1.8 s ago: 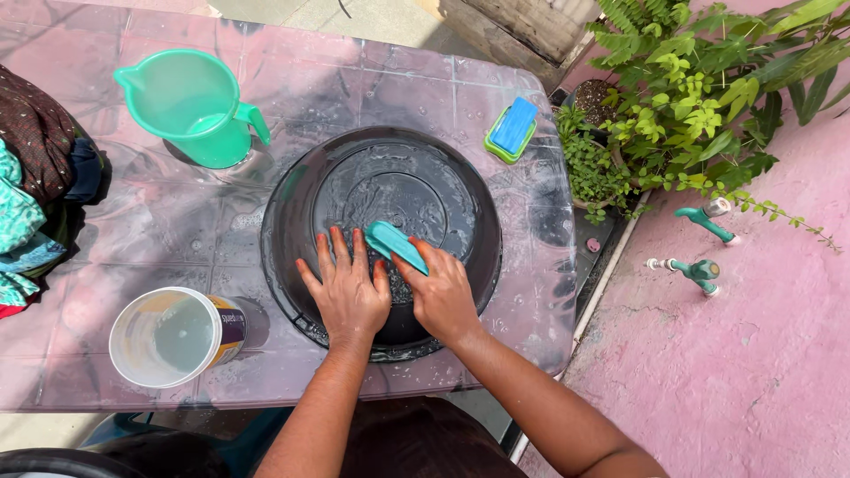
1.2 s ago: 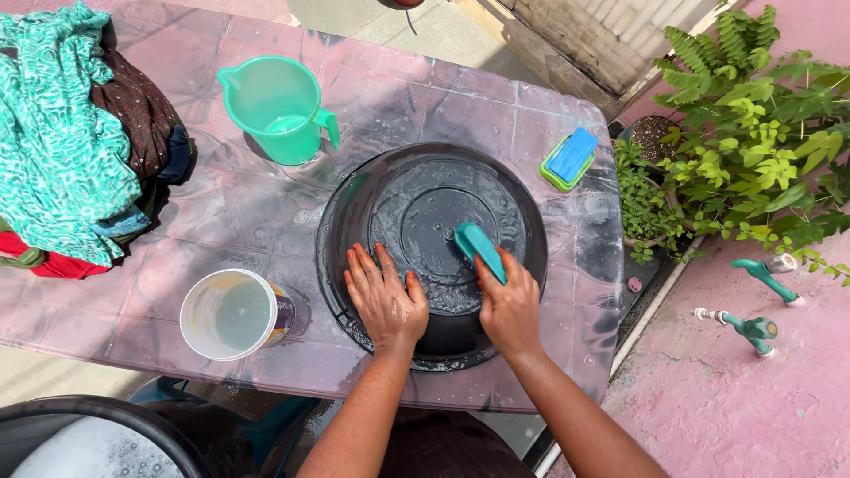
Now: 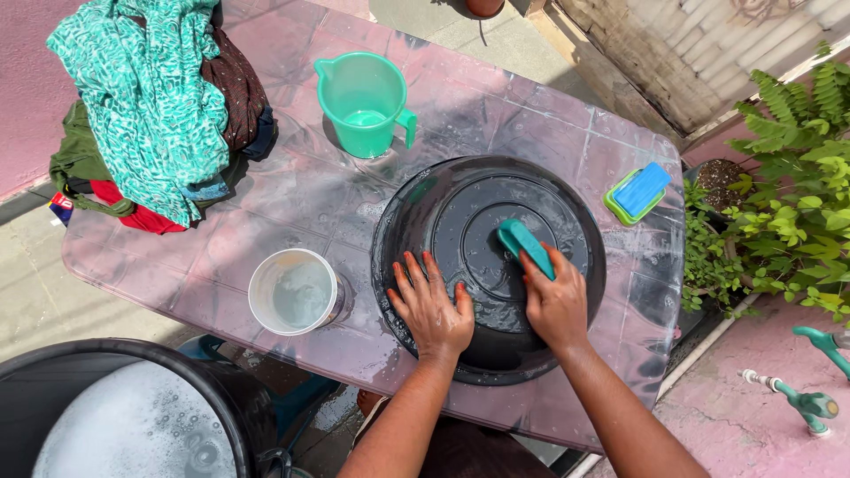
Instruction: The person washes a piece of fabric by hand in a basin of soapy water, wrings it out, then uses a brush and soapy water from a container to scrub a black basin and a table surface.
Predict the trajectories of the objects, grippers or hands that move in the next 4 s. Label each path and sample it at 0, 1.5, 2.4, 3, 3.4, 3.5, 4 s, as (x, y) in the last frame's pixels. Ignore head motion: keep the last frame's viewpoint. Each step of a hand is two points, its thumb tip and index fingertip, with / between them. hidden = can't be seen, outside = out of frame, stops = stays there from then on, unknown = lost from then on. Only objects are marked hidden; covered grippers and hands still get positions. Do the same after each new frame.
black plastic basin: (491, 263) (475, 266) (469, 263) (468, 253) (480, 240) (483, 239) (505, 238)
teal scrub brush: (526, 248) (594, 337) (627, 406) stops
left hand: (458, 287)/(423, 253) (429, 292)/(413, 261) (361, 300)/(351, 282) (351, 282)/(346, 256) (362, 261)/(360, 234) (366, 259)/(364, 231) (408, 240)/(408, 228)
right hand: (525, 275)/(519, 249) (573, 348)/(599, 332) (575, 364)/(585, 347) (565, 338)/(580, 321) (562, 338)/(576, 323) (563, 339)/(576, 324) (575, 340)/(572, 329)

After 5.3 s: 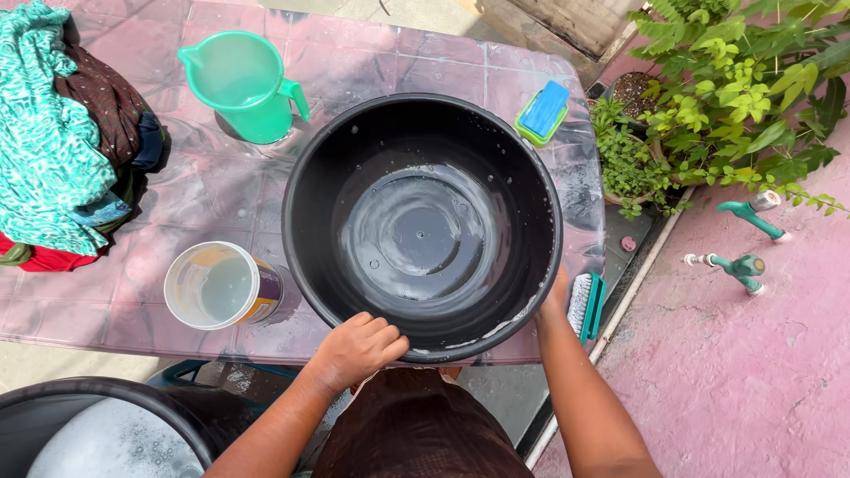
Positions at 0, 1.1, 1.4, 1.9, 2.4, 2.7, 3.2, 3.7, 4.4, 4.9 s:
black plastic basin: (422, 228) (411, 214) (411, 214) (411, 214) (411, 214) (411, 214) (411, 214) (442, 179) (431, 161) (422, 162)
white paint tub with purple and yellow label: (220, 285) (307, 362) (422, 278) (385, 292) (348, 240) (142, 210) (200, 231) stops
left hand: (393, 349)/(399, 343) (374, 311)/(369, 298) (478, 244)/(465, 233) (445, 251)/(430, 243) (374, 183)/(354, 175) (211, 215)/(193, 212) (287, 274)/(251, 261) (349, 258)/(335, 215) (330, 248)/(321, 209) (320, 237)/(297, 201)
right hand: (537, 257)/(537, 247) (408, 229)/(413, 212) (477, 171)/(473, 169) (410, 193)/(407, 194) (427, 210)/(428, 209) (415, 253)/(424, 205) (408, 258)/(422, 208) (408, 246)/(430, 205) (421, 318)/(422, 269) (433, 307)/(411, 276)

